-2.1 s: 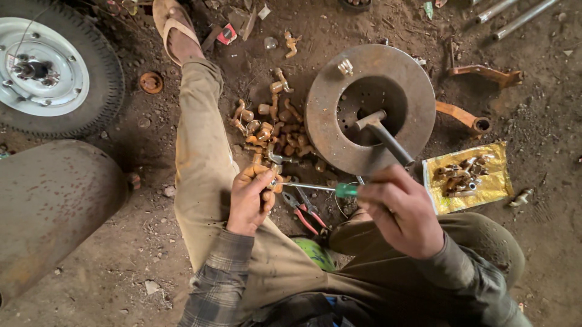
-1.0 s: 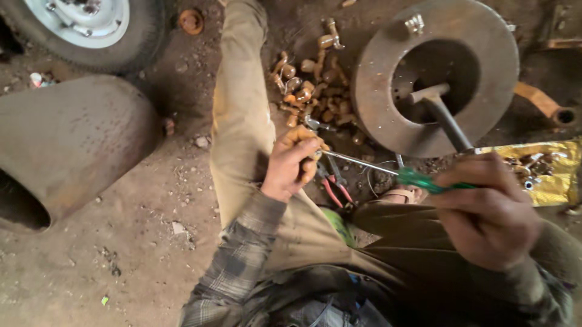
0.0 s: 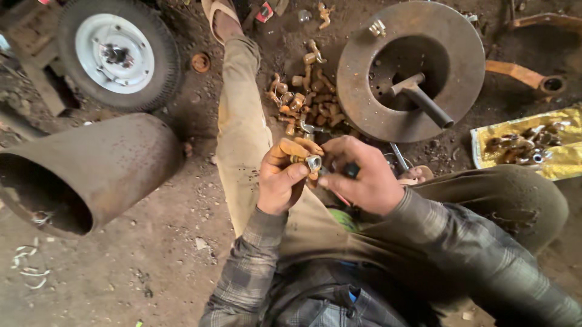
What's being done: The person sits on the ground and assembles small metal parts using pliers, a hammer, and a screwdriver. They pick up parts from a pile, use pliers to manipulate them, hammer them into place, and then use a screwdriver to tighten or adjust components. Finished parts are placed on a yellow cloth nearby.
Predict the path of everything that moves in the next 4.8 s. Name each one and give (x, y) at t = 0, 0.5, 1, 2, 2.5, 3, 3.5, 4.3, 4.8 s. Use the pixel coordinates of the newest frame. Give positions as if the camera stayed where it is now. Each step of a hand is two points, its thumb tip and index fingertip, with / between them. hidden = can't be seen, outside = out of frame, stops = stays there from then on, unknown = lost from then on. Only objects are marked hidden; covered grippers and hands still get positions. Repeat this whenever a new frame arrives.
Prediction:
green-handled screwdriver: (350, 171) (369, 171) (369, 185) (359, 174) stops
red-handled pliers: (341, 197) (341, 197) (341, 197) (341, 197) (341, 197) (350, 186) (365, 168) (346, 198) (373, 152)
small brass tap fitting: (309, 163) (335, 166) (340, 184) (319, 138) (304, 130) (308, 132) (284, 139) (238, 121) (264, 108)
left hand: (303, 167)/(304, 158) (342, 178)/(337, 159) (340, 196)/(337, 181) (316, 146)/(328, 132) (303, 133)/(306, 126) (311, 136)/(313, 128) (296, 135)/(294, 129) (235, 113)/(240, 110) (310, 101)/(316, 72)
right hand: (321, 181)/(326, 151) (351, 178)/(351, 150) (350, 193)/(349, 175) (376, 139)/(378, 137) (341, 182)/(346, 176) (322, 185)/(330, 177) (351, 152)/(355, 140) (333, 218)/(349, 207) (357, 179)/(360, 171)

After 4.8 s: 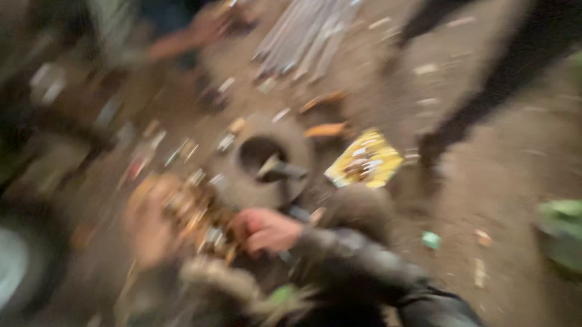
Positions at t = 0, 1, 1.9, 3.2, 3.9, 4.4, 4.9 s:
red-handled pliers: (238, 223) (230, 233) (232, 245) (234, 229) (271, 229) (271, 226) (275, 225)
small brass tap fitting: (137, 240) (173, 204) (161, 221) (181, 234) (209, 233) (206, 233) (219, 235)
left hand: (183, 215)/(175, 193) (188, 193)/(188, 207) (180, 206)/(178, 219) (169, 218)/(177, 225) (204, 238)/(200, 223) (206, 230)/(205, 223) (214, 223)/(214, 231)
right hand: (247, 250)/(246, 243) (255, 259)/(248, 248) (256, 272)/(242, 257) (242, 234)/(241, 221) (282, 236)/(271, 219) (280, 229)/(272, 215) (284, 230)/(274, 214)

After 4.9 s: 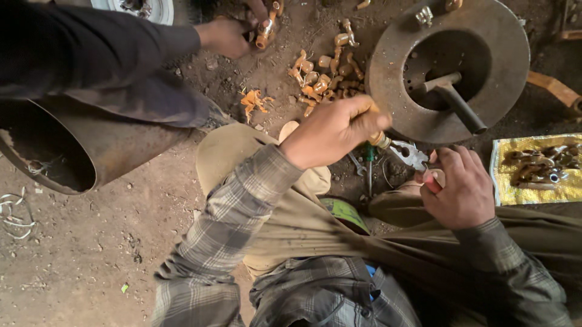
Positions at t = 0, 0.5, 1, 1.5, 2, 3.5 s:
red-handled pliers: (424, 166) (423, 164) (423, 167) (371, 159) (380, 170) (380, 170)
small brass tap fitting: (375, 136) (368, 132) (366, 130) (362, 133) (366, 141) (394, 135)
left hand: (386, 120)/(368, 125) (387, 130)/(374, 123) (375, 138)/(373, 127) (352, 120)/(356, 114) (358, 129)/(357, 121) (395, 126)/(387, 128)
right hand: (427, 178)/(435, 154) (428, 177)/(435, 154) (428, 177)/(434, 156) (365, 166)/(382, 159) (392, 158)/(394, 153) (402, 147)/(409, 136)

